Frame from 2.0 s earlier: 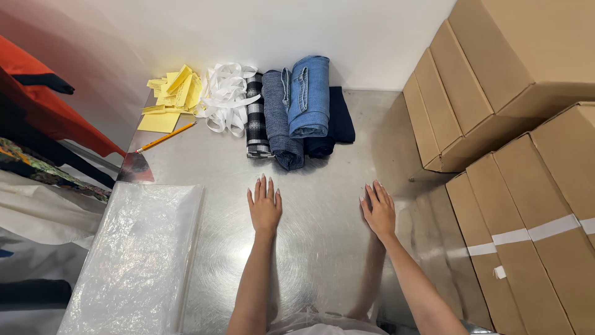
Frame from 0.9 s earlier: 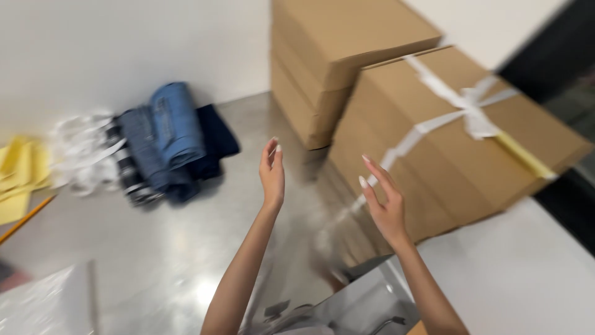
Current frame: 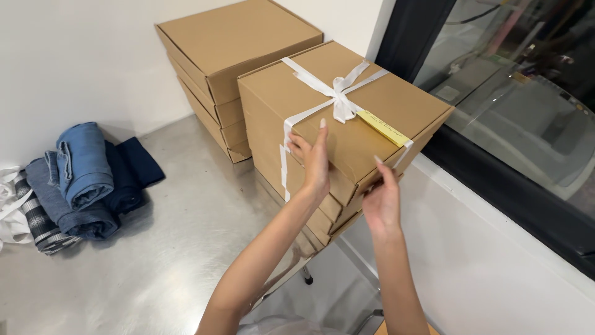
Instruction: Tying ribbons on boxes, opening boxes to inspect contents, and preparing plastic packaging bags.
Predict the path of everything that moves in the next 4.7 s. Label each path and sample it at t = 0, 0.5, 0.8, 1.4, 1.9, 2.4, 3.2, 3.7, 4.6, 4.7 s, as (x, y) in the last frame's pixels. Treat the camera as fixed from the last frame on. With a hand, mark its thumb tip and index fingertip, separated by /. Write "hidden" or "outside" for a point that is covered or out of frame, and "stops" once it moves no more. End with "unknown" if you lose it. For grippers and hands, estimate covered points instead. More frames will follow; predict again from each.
brown cardboard box: (339, 116) (345, 113) (348, 111) (350, 109) (287, 117) (151, 252) (118, 291) (131, 278) stops
white ribbon: (338, 97) (338, 92) (339, 91) (345, 89) (263, 103) (129, 249) (111, 285) (119, 280) stops
yellow paper note: (383, 128) (384, 122) (386, 120) (396, 122) (343, 135) (189, 229) (155, 260) (158, 255) outside outside
left hand: (328, 125)/(290, 136) (322, 129)/(288, 139) (318, 118)/(288, 146) (325, 121)/(310, 130) (232, 178)/(265, 172) (124, 334)/(165, 307) outside outside outside outside
right hand: (374, 147)/(394, 151) (381, 147)/(408, 160) (380, 140)/(409, 164) (376, 144)/(413, 152) (344, 204)/(381, 157) (229, 261)/(231, 213) (195, 267)/(194, 240) (179, 256)/(175, 242) outside outside

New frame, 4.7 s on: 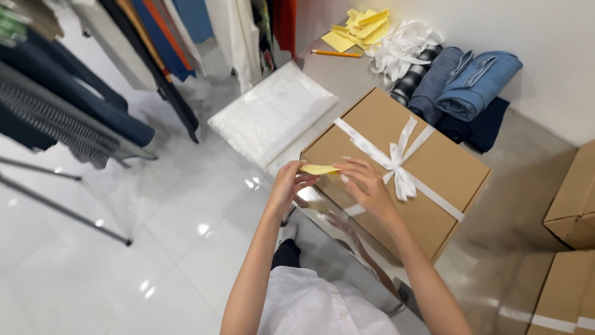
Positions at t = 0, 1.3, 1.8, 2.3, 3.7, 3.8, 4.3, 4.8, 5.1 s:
white ribbon: (397, 167) (397, 167) (397, 167) (397, 167) (400, 169) (407, 175) (408, 174) (389, 167) (393, 173)
yellow paper note: (319, 169) (364, 26) (370, 29) stops
left hand: (305, 162)/(309, 164) (357, 45)/(354, 44) (347, 79)/(349, 79) (387, 154)/(391, 149) (386, 181)/(390, 181) (382, 175)/(387, 179) (380, 170)/(384, 177) (348, 154)/(352, 154) (338, 128)/(334, 119)
right hand: (342, 179)/(335, 174) (364, 98)/(364, 96) (366, 96)/(369, 94) (425, 173)/(441, 171) (398, 172)/(401, 167) (414, 175)/(416, 170) (422, 172)/(425, 169) (451, 184)/(450, 183) (473, 208)/(472, 206)

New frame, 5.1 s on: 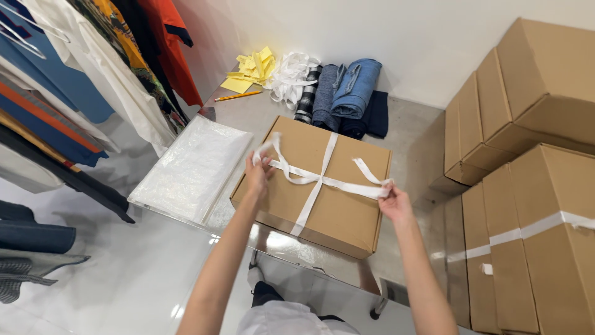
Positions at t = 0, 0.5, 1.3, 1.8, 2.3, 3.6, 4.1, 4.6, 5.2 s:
white ribbon: (321, 179) (321, 182) (316, 177) (311, 173) (315, 177) (308, 178) (308, 177) (308, 178) (385, 203)
left hand: (258, 158)/(252, 151) (318, 193)/(302, 173) (317, 190)/(309, 189) (315, 188)/(311, 188) (308, 188)/(306, 187) (306, 187)/(307, 184) (309, 186)/(309, 186) (310, 186)/(310, 189) (390, 220)/(390, 219)
right hand: (393, 182)/(391, 181) (330, 188)/(327, 190) (354, 173)/(372, 153) (318, 160)/(316, 160) (355, 170)/(346, 168) (344, 207)/(354, 191) (342, 209)/(349, 197) (344, 206)/(361, 196) (390, 214)/(377, 214)

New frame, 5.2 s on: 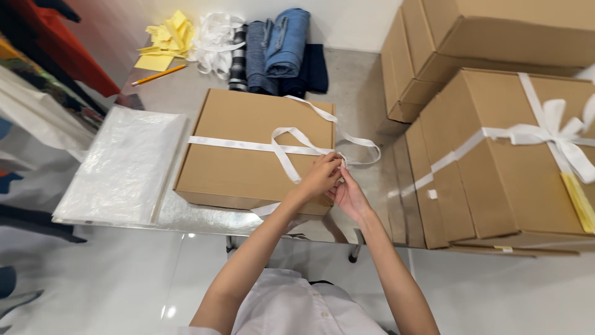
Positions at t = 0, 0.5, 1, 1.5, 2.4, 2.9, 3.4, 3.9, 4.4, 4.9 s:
brown cardboard box: (258, 151) (258, 151) (258, 151) (258, 151) (260, 154) (265, 162) stops
white ribbon: (335, 155) (365, 165) (341, 154) (329, 152) (295, 143) (284, 187) (295, 203) (294, 216) (291, 239) (294, 219)
left hand: (343, 171)/(343, 170) (322, 161)/(322, 161) (295, 174)/(292, 161) (232, 148)/(216, 137) (200, 150)/(193, 130) (191, 190)/(174, 174) (205, 209)/(179, 193) (211, 220)/(178, 208) (218, 230)/(184, 236) (219, 209)/(204, 220)
right hand: (342, 164)/(331, 168) (382, 169)/(395, 158) (302, 175)/(302, 163) (298, 165)/(315, 157) (317, 152)/(333, 143) (315, 197)/(336, 183) (322, 210)/(345, 193) (324, 223)/(350, 204) (322, 237)/(343, 219) (328, 220)/(331, 212)

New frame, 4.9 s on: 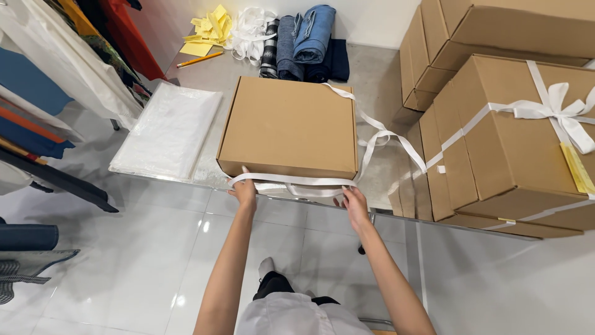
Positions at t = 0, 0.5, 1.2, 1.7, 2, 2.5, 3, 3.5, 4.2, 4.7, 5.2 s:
white ribbon: (311, 182) (312, 198) (302, 195) (307, 200) (295, 193) (287, 215) (302, 201) (291, 192) (286, 207) (305, 200) (276, 203)
left hand: (246, 166)/(231, 180) (274, 193)/(254, 187) (301, 186)/(295, 197) (297, 185)/(297, 192) (291, 196)/(291, 207) (288, 194)/(292, 204) (315, 181)/(313, 193) (288, 198)/(287, 205) (279, 182)/(286, 191) (309, 197)/(306, 206) (259, 183)/(273, 186)
right hand: (342, 187)/(345, 182) (339, 208)/(357, 194) (299, 215)/(295, 207) (318, 210)/(317, 201) (309, 178)/(310, 178) (291, 173)/(286, 175) (297, 206)/(295, 213) (319, 167)/(318, 169) (305, 180)/(301, 178) (318, 189)/(314, 189) (290, 194)/(288, 192)

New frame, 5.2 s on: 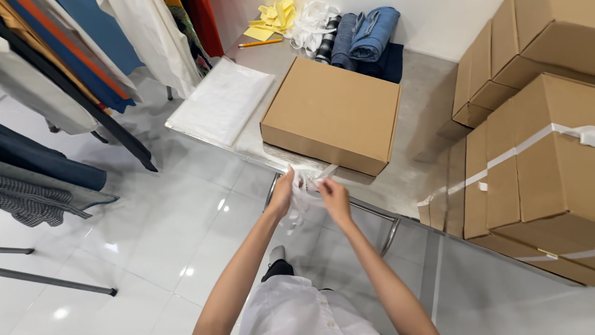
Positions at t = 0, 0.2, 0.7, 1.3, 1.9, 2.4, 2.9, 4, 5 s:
white ribbon: (303, 191) (311, 197) (316, 225) (310, 206) (272, 197) (203, 192) (172, 161) (276, 85) (325, 10)
left hand: (292, 168)/(303, 175) (312, 174)/(320, 183) (327, 197)/(326, 204) (319, 171)/(327, 183) (273, 171)/(265, 164) (188, 142)/(208, 145) (156, 124)/(167, 132) (263, 65)/(268, 66) (278, 37)/(277, 34)
right hand: (318, 185)/(317, 183) (314, 203)/(313, 203) (335, 177)/(338, 180) (312, 211)/(304, 205) (280, 195)/(278, 196) (193, 158)/(187, 146) (176, 109)/(175, 110) (260, 55)/(264, 65) (325, 14)/(331, 32)

